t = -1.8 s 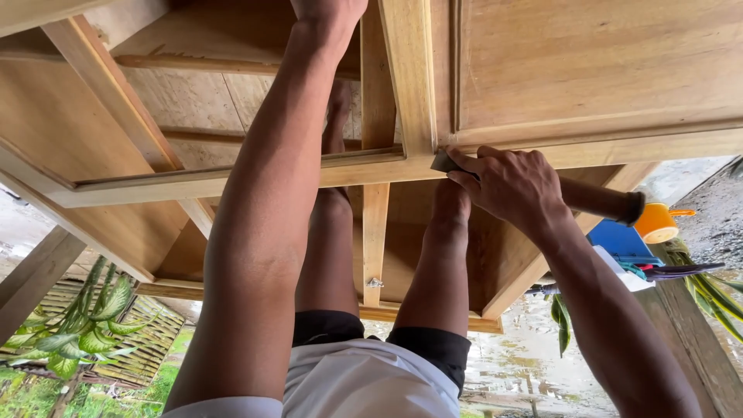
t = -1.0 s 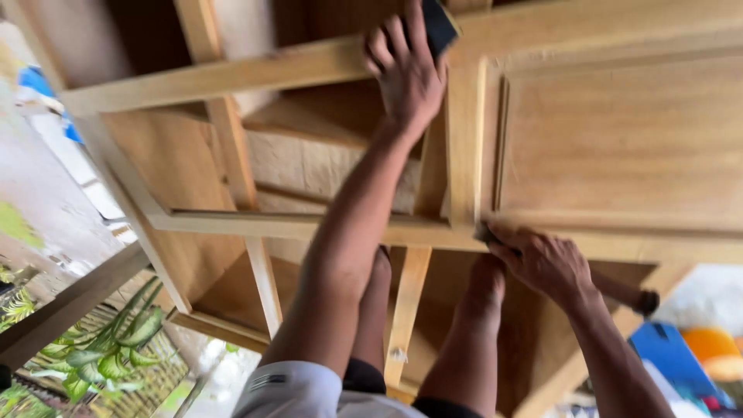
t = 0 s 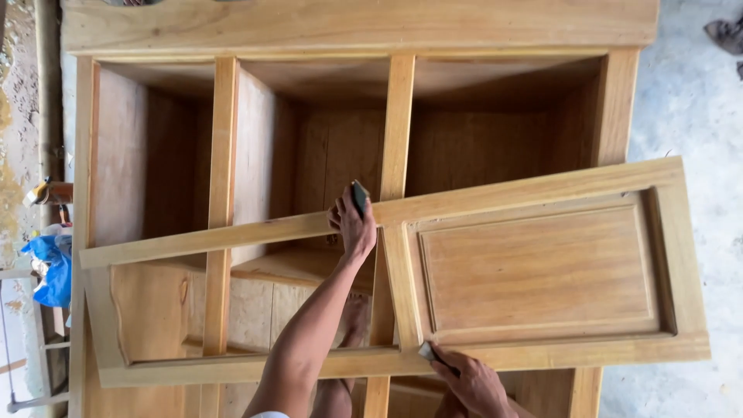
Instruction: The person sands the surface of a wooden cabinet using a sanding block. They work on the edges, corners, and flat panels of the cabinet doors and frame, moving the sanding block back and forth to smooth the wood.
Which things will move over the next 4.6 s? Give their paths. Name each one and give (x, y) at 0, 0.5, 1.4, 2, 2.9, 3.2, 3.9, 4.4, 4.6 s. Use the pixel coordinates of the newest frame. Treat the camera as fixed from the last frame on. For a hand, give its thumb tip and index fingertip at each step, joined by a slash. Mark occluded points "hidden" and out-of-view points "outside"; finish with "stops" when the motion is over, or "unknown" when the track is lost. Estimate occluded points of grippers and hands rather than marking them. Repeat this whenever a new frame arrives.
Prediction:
wood chisel with brown handle: (476, 385) (475, 377) (431, 278) (421, 254) (623, 370) (673, 397) (687, 244) (671, 246) (673, 244)
dark sandpaper sanding pad: (359, 196) (371, 173) (376, 167) (375, 168) (383, 172) (496, 145) (516, 142) stops
left hand: (374, 204)/(359, 184) (373, 165)/(376, 158) (378, 158)/(388, 176) (377, 158)/(384, 172) (395, 168)/(382, 165) (526, 141)/(466, 153) (537, 128)/(503, 151) (526, 125)/(516, 162) (520, 128)/(514, 163)
right hand: (436, 364)/(433, 344) (436, 359)/(433, 341) (416, 262)/(423, 248) (404, 236)/(411, 225) (638, 336)/(634, 338) (682, 362)/(689, 380) (666, 213)/(678, 229) (662, 204)/(673, 217) (661, 204)/(675, 218)

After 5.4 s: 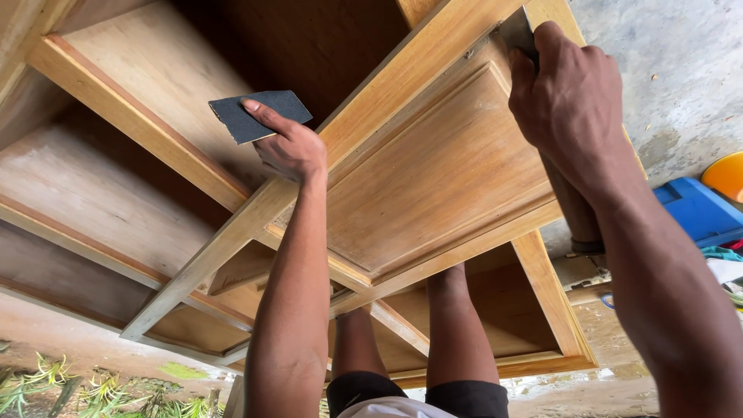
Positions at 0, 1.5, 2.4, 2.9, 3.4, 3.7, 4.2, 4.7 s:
wood chisel with brown handle: (554, 137) (560, 145) (550, 51) (662, 291) (483, 360) (385, 374) (277, 386) (183, 381)
dark sandpaper sanding pad: (260, 115) (260, 119) (262, 118) (261, 128) (262, 238) (233, 350) (255, 381) (273, 358)
left hand: (245, 108)/(285, 125) (245, 111)/(283, 122) (261, 107)/(289, 121) (251, 125)/(295, 129) (252, 241)/(247, 215) (225, 356)/(230, 331) (250, 385)/(250, 371) (266, 366)/(280, 348)
right hand: (524, 53)/(548, 73) (526, 63)/(553, 86) (532, 112)/(524, 101) (573, 292)/(564, 276) (457, 335)/(475, 346) (361, 349)/(375, 364) (253, 359)/(265, 372) (179, 372)/(185, 372)

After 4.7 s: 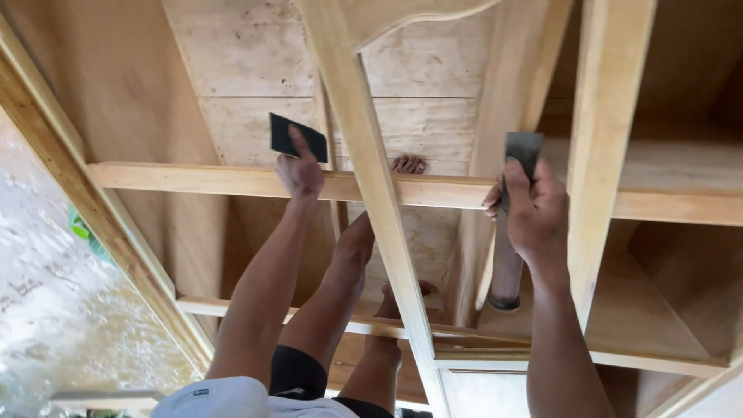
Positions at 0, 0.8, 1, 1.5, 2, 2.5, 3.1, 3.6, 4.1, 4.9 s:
wood chisel with brown handle: (513, 221) (355, 149) (347, 144) (368, 352) outside outside hidden hidden hidden hidden
dark sandpaper sanding pad: (298, 138) (306, 136) (306, 137) (303, 140) (265, 151) (440, 312) (440, 373) (439, 373) outside outside
left hand: (289, 125)/(312, 151) (306, 128)/(311, 142) (302, 129)/(310, 147) (306, 133)/(307, 138) (299, 180)/(290, 172) (452, 314)/(457, 296) (435, 369)/(449, 364) (431, 366)/(451, 364) outside outside
right hand: (511, 160)/(502, 182) (325, 74)/(366, 62) (321, 70)/(333, 65) (373, 288)/(376, 266) outside/(377, 417) outside (371, 313)/(370, 312) (369, 315)/(369, 316) outside outside

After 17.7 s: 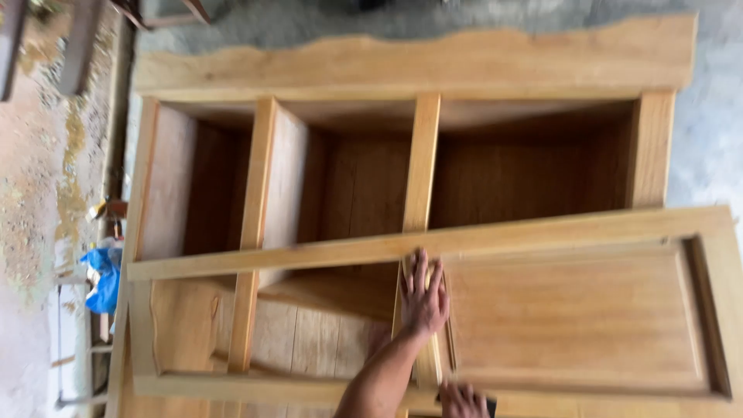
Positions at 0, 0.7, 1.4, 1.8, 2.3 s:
dark sandpaper sanding pad: hidden outside (445, 407) stops
left hand: (440, 282)/(438, 255) (433, 289)/(433, 273) (434, 288)/(433, 280) stops

